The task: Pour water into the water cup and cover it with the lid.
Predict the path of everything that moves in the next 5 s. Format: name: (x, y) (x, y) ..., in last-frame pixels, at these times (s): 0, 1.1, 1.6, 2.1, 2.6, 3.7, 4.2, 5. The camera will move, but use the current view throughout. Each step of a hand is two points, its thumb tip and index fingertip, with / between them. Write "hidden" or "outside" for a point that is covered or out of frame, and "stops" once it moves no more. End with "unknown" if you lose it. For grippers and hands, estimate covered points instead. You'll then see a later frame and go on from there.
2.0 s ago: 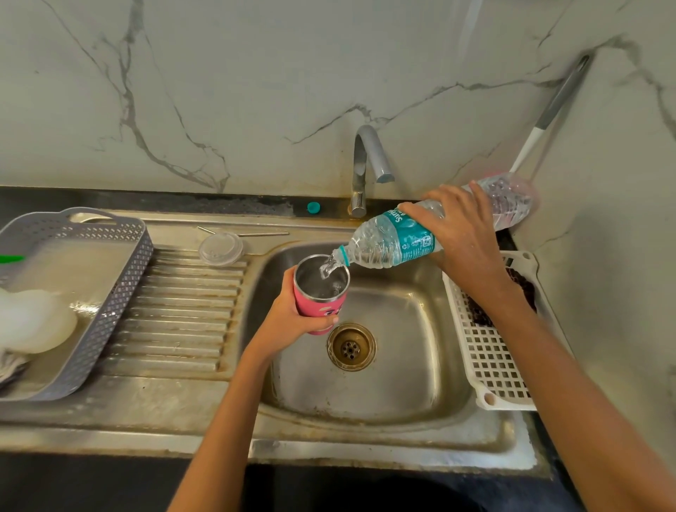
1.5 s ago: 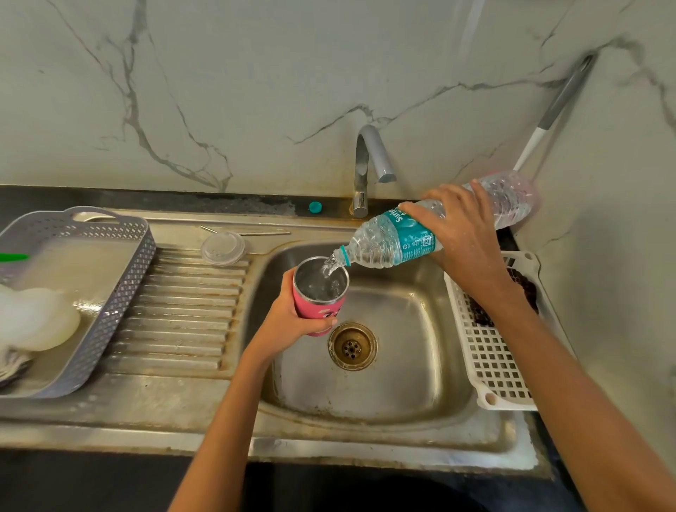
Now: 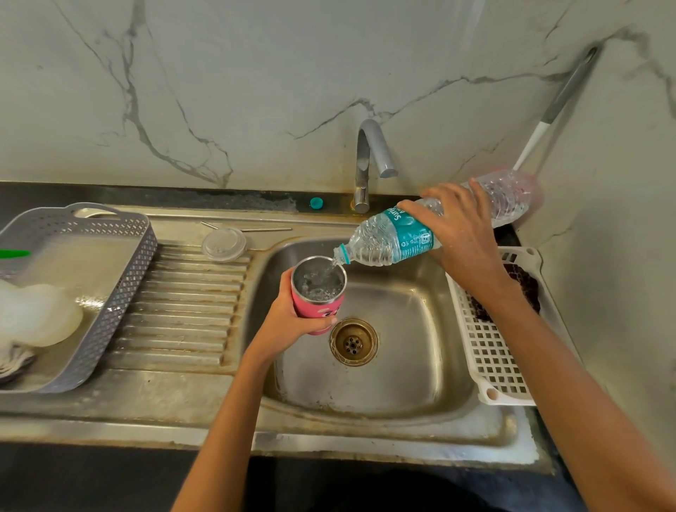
clear plastic water bottle with teal label: (431, 226) (404, 243) (367, 259) (358, 275) (347, 276) (291, 246) (289, 231) (313, 275)
pink steel tumbler cup: (318, 295) (307, 292) (256, 289) (181, 284) stops
teal bottle cap: (316, 203) (316, 203) (316, 203) (316, 203) (316, 203) (316, 203) (314, 207) (330, 199)
left hand: (335, 325)/(310, 268) (327, 325)/(300, 267) (287, 319)/(247, 268) (215, 296)/(161, 267) (223, 294)/(159, 269) (316, 271)/(284, 246) (315, 256)/(282, 235) (336, 305)/(304, 274)
right hand: (421, 246)/(411, 197) (391, 265)/(392, 216) (357, 289)/(365, 232) (338, 293)/(360, 249) (326, 296)/(349, 251) (335, 247)/(314, 220) (310, 204)/(311, 206) (332, 209)/(341, 195)

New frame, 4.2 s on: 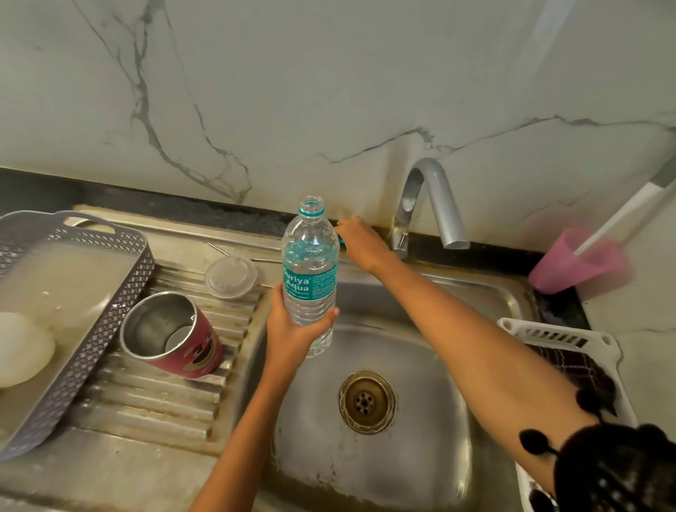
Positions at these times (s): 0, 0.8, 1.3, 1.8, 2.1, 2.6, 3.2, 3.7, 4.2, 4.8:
clear plastic water bottle with teal label: (311, 283) (336, 352) (365, 384) (369, 377) (367, 380) (362, 374) (330, 226) (337, 180) (330, 177) (330, 177)
teal bottle cap: (341, 242) (383, 289) (417, 345) (426, 345) (421, 350) (387, 295) (330, 141) (341, 107) (327, 101) (327, 101)
left hand: (337, 313)/(301, 281) (358, 386)/(322, 338) (383, 421)/(349, 363) (388, 413)/(354, 351) (383, 416)/(351, 356) (383, 410)/(353, 357) (353, 268)/(320, 226) (351, 222)/(323, 178) (333, 241)/(298, 218) (221, 374)/(169, 381)
right hand: (337, 238)/(337, 239) (377, 291)/(392, 273) (399, 329)/(386, 297) (424, 313)/(396, 281) (407, 317)/(379, 297) (411, 296)/(395, 276) (318, 277)/(341, 227) (328, 225)/(349, 187) (331, 233)/(359, 196) (279, 320)/(274, 295)

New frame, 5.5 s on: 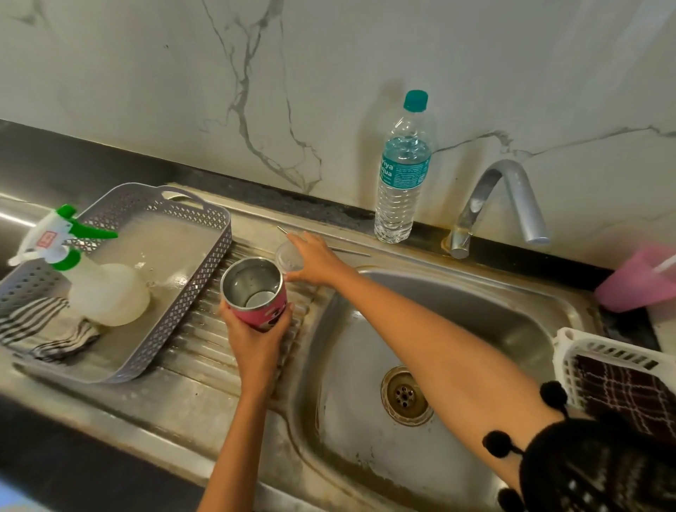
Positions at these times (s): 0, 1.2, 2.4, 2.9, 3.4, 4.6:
pink steel tumbler cup: (257, 296) (422, 354) (448, 353) (433, 346) (345, 306) (324, 294)
clear round cup lid: (294, 257) (454, 345) (474, 336) (457, 337) (350, 284) (327, 275)
bent metal straw: (330, 248) (330, 248) (330, 248) (330, 248) (324, 248) (380, 244)
left hand: (294, 304)/(237, 288) (448, 395)/(411, 328) (474, 393)/(454, 323) (456, 396)/(436, 328) (379, 334)/(335, 277) (354, 322)/(318, 270)
right hand: (282, 279)/(290, 234) (452, 390)/(427, 311) (447, 369)/(468, 295) (420, 359)/(466, 302) (383, 247)/(372, 250) (375, 235)/(374, 231)

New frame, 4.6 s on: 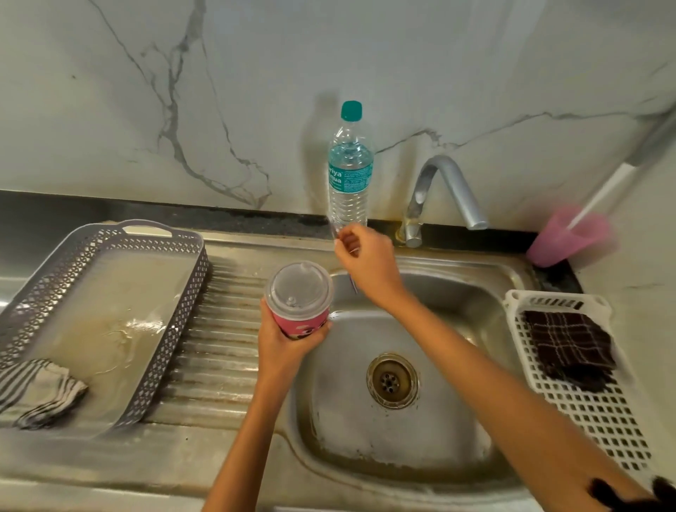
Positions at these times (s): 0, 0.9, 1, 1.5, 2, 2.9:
pink steel tumbler cup: (300, 308) (370, 352) (370, 352) (355, 340) (317, 281) (281, 241)
clear round cup lid: (299, 289) (373, 332) (372, 331) (355, 316) (318, 259) (278, 222)
bent metal straw: (341, 247) (453, 245) (441, 251) (370, 288) (331, 231) (290, 201)
left hand: (335, 329)/(289, 286) (404, 386)/(360, 328) (404, 384)/(358, 324) (391, 370)/(344, 313) (340, 309)/(311, 258) (293, 257)/(271, 219)
right hand: (338, 242)/(337, 239) (437, 262)/(437, 252) (428, 266)/(427, 259) (411, 345)/(389, 314) (316, 308)/(331, 255) (275, 262)/(298, 222)

